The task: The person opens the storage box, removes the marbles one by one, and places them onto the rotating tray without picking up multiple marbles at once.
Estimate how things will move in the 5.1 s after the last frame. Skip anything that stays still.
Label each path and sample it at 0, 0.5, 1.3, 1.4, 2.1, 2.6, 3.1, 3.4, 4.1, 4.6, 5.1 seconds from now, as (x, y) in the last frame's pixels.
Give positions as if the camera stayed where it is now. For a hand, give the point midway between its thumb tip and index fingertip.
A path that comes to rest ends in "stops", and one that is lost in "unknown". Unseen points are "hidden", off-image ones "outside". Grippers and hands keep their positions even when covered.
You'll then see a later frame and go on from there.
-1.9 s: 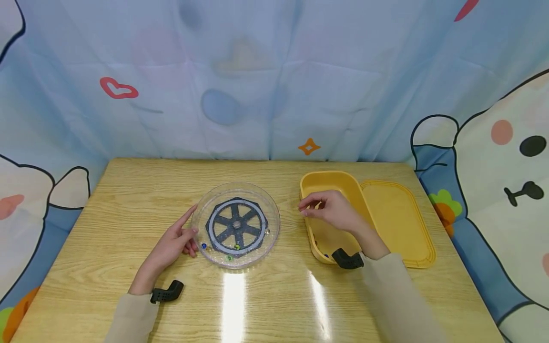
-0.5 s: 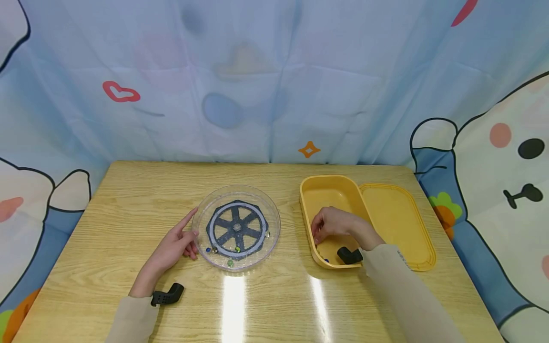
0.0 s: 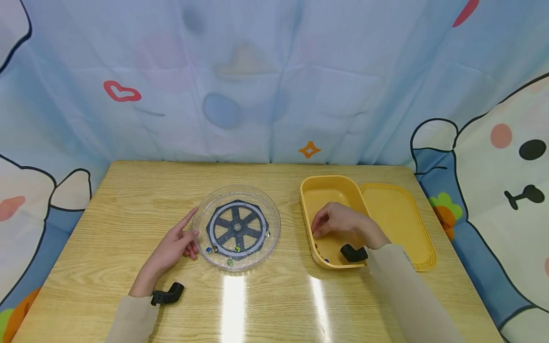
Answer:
clear greenish glass marble: (314, 234) (312, 210) (258, 222) (255, 227) (249, 233) hidden hidden hidden hidden hidden hidden
red-orange glass marble: (316, 246) (316, 246) (316, 246) (316, 246) (316, 246) (316, 246) (316, 246) (316, 246) (317, 242) (316, 235) (316, 214)
right hand: (328, 232) (327, 210) (275, 222) (271, 224) (264, 232) (283, 218) (316, 210) (327, 223) (330, 242) (331, 233) (330, 213)

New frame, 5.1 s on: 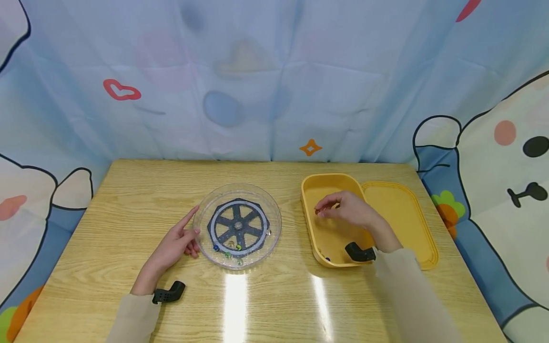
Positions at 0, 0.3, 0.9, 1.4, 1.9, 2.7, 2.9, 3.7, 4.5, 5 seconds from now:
red-orange glass marble: (317, 212) (307, 211) (275, 220) (256, 228) (240, 255) stops
right hand: (331, 212) (321, 209) (290, 220) (272, 228) (271, 229) (311, 205) (321, 205) (332, 236) stops

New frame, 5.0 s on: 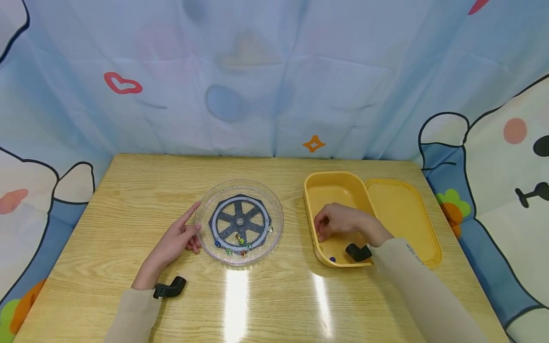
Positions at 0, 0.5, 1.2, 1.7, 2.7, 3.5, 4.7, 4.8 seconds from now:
yellow-green glass marble: hidden (318, 218) (285, 217) (258, 228) hidden hidden hidden hidden
right hand: (333, 235) (331, 218) (299, 216) (272, 228) (295, 209) (333, 225) (333, 240) (333, 237)

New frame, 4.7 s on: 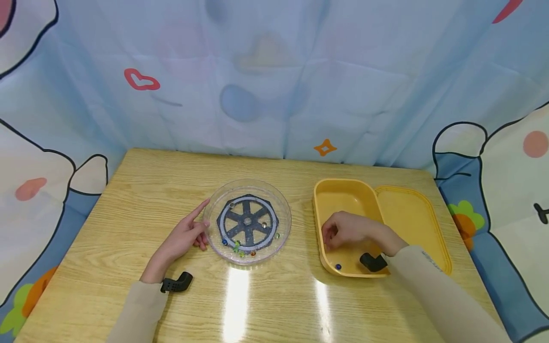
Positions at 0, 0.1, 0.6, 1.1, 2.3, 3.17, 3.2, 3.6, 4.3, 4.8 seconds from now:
yellow-green glass marble: hidden hidden (326, 229) (310, 216) (257, 243) stops
dark blue marble: (338, 267) (338, 267) (338, 267) (338, 267) (338, 267) (338, 267) (338, 267) (336, 266) (326, 251) (324, 242)
right hand: (340, 245) (340, 242) (341, 228) (326, 218) (286, 231) (348, 240) (350, 243) (352, 258) (345, 242) (338, 241)

